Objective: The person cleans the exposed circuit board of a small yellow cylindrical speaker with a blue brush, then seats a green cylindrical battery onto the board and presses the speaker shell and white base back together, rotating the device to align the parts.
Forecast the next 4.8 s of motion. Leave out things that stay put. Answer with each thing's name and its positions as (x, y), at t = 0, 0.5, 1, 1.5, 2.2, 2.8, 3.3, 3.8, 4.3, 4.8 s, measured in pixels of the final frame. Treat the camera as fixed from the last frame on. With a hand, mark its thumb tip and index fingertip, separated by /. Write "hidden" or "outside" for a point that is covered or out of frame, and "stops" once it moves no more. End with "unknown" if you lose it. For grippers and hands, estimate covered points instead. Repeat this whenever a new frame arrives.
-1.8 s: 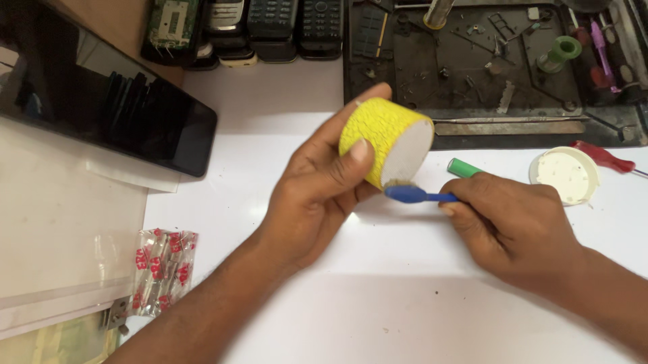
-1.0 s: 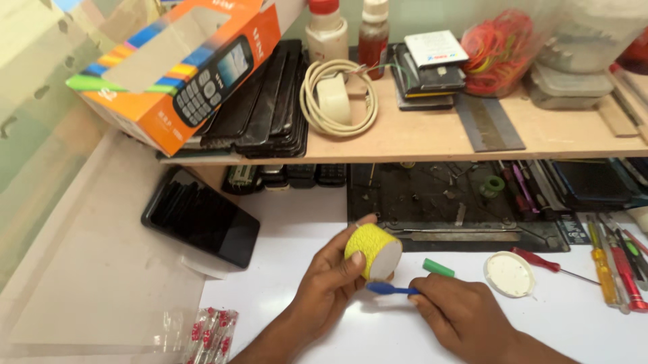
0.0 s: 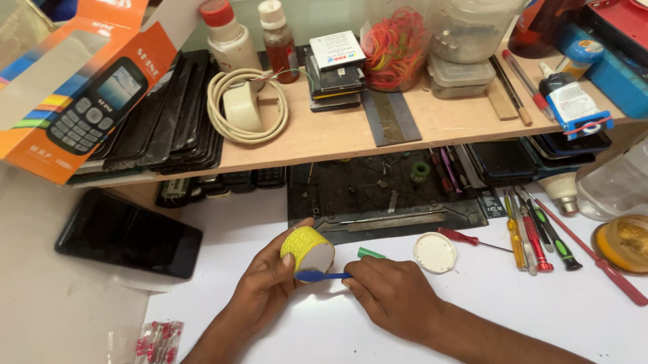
yellow cylindrical speaker with circuit board: (308, 253) (304, 255) (301, 252) (311, 260) (307, 259) (306, 252) (319, 258) (334, 280) (337, 283) (339, 284)
blue brush: (341, 275) (345, 266) (337, 282) (342, 272) (345, 270) (338, 290) (386, 244) (397, 229) (397, 212) (409, 218)
left hand: (291, 252)/(310, 225) (284, 249)/(307, 226) (280, 249)/(304, 225) (294, 257)/(315, 233) (292, 256)/(310, 230) (288, 252)/(307, 222) (319, 275)/(320, 222) (346, 315)/(330, 232) (354, 325)/(333, 239) (322, 274)/(323, 255)
right hand: (349, 283)/(353, 274) (354, 274)/(359, 267) (349, 291)/(353, 284) (352, 280)/(356, 271) (351, 280)/(356, 273) (350, 300)/(357, 293) (383, 253)/(387, 246) (392, 239)/(399, 230) (403, 223)/(403, 215) (385, 265)/(372, 245)

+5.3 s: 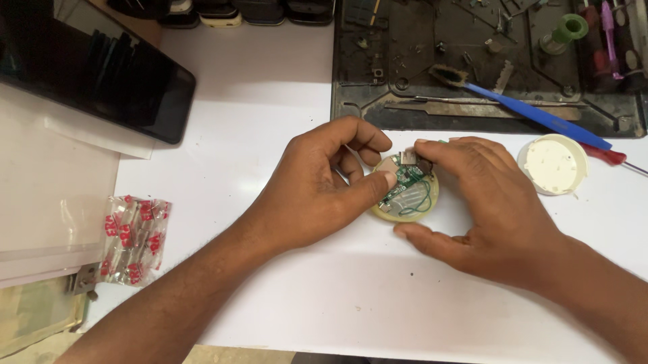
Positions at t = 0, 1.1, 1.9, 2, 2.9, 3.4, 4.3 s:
yellow cylindrical speaker with circuit board: (406, 188) (421, 190) (430, 195) (431, 192) (431, 190) (421, 186) (420, 185)
left hand: (389, 181)/(385, 154) (387, 229)/(406, 147) (422, 229)/(414, 131) (426, 228)/(415, 130) (422, 220)/(417, 126) (413, 226)/(401, 128) (411, 224)/(400, 144)
right hand: (407, 237)/(419, 144) (423, 230)/(436, 144) (429, 219)/(437, 151) (429, 217)/(437, 151) (446, 215)/(425, 156) (445, 210)/(433, 153) (441, 214)/(420, 156)

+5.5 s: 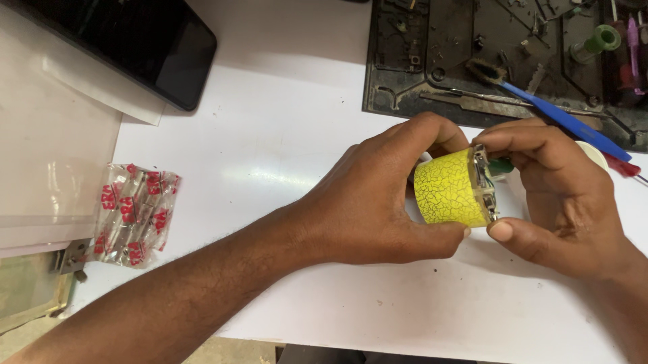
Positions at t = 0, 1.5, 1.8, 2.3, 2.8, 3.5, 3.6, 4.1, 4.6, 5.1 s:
yellow cylindrical speaker with circuit board: (455, 188) (450, 181) (451, 180) (461, 177) (459, 176) (455, 177) (455, 176) (448, 185) (435, 200) (436, 200)
left hand: (458, 238)/(459, 157) (448, 197)/(468, 151) (451, 187)/(466, 151) (447, 189)/(455, 141) (454, 195)/(459, 143) (456, 206)/(459, 146) (452, 205)/(455, 146) (428, 203)/(442, 144) (422, 192)/(430, 138) (417, 193)/(427, 140)
right hand: (496, 227)/(492, 143) (458, 226)/(498, 147) (461, 223)/(496, 145) (491, 206)/(489, 128) (495, 208)/(490, 129) (487, 213)/(487, 130) (483, 215)/(484, 130) (444, 230)/(462, 147) (451, 223)/(470, 160) (536, 159)/(564, 138)

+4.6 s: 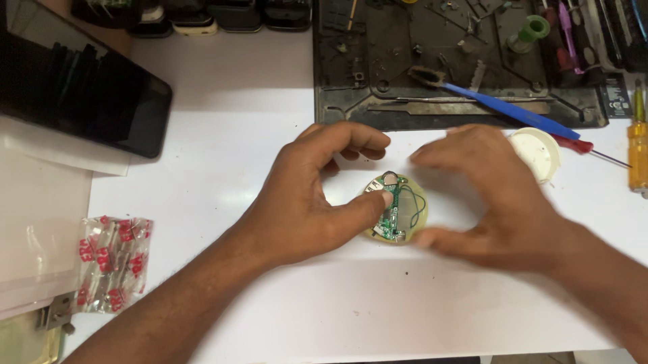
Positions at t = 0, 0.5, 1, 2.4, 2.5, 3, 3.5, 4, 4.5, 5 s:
green cylindrical battery: (445, 166) (445, 166) (444, 155) (467, 132) (466, 132) (461, 135) (462, 142) (467, 143) (462, 144) (450, 140)
left hand: (382, 202)/(382, 149) (377, 203)/(379, 152) (366, 224)/(392, 144) (402, 254)/(401, 149) (399, 251)/(403, 150) (391, 253)/(404, 151) (390, 252)/(404, 148) (392, 257)/(411, 163) (391, 255)/(415, 181) (386, 247)/(407, 165)
right hand: (420, 226)/(425, 163) (498, 150)/(520, 127) (457, 167)/(458, 143) (478, 148)/(490, 101) (477, 149)/(488, 106) (472, 153)/(477, 120) (478, 151)/(478, 107) (483, 147)/(497, 112) (480, 146)/(479, 114) (469, 152)/(467, 121)

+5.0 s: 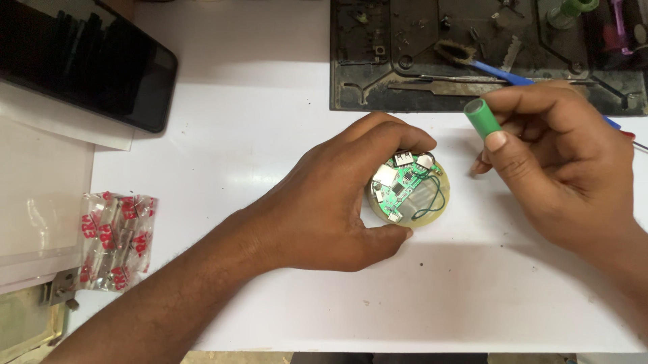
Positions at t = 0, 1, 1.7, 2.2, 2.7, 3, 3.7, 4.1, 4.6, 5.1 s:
yellow cylindrical speaker with circuit board: (408, 188) (436, 208) (425, 194) (420, 185) (417, 191) (422, 193) (427, 199) (426, 199) (426, 199) (414, 184)
green cylindrical battery: (484, 120) (482, 119) (483, 120) (484, 120) (483, 124) (481, 128) (476, 132) (476, 133) (476, 132) (488, 131)
left hand: (401, 236)/(428, 149) (422, 256)/(457, 137) (416, 241)/(447, 115) (405, 242)/(441, 117) (406, 244)/(456, 143) (400, 240)/(463, 148) (389, 235)/(468, 172) (391, 233)/(466, 170) (391, 235)/(469, 171) (389, 224)/(446, 145)
right hand: (495, 138)/(496, 103) (500, 137)/(504, 106) (506, 134)/(503, 107) (509, 132)/(500, 105) (500, 137)/(471, 114) (494, 143)/(475, 120) (486, 149)/(468, 126) (488, 150)/(470, 126) (486, 150)/(470, 126) (503, 148)/(487, 106)

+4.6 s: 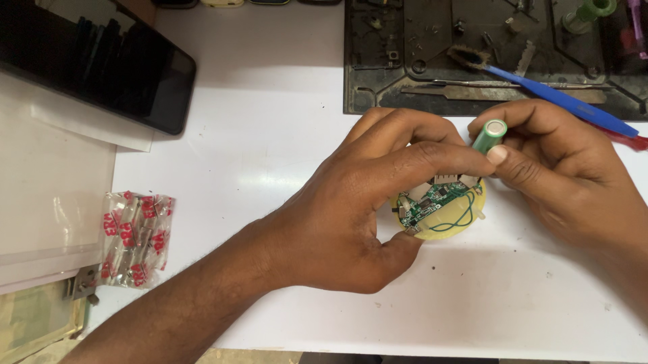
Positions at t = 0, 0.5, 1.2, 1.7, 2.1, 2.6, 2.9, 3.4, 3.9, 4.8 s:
yellow cylindrical speaker with circuit board: (439, 202) (427, 187) (424, 186) (415, 176) (413, 171) (416, 179) (417, 185) (421, 190) stops
green cylindrical battery: (489, 136) (501, 136) (494, 160) (507, 148) (485, 140) (469, 178) (456, 186) (452, 190) (455, 190) (449, 188)
left hand: (404, 237)/(483, 175) (402, 226)/(460, 149) (413, 229)/(452, 146) (414, 221)/(431, 127) (419, 217)/(424, 123) (427, 223)/(424, 131) (432, 232)/(432, 140) (438, 238)/(439, 147) (439, 245)/(434, 149) (441, 240)/(434, 146)
right hand: (500, 155)/(482, 130) (516, 153)/(501, 111) (526, 140)/(500, 141) (530, 120)/(508, 125) (500, 172)/(479, 117) (472, 221)/(465, 147) (462, 228)/(454, 156) (455, 233)/(448, 160) (469, 221)/(453, 160) (461, 217)/(450, 158)

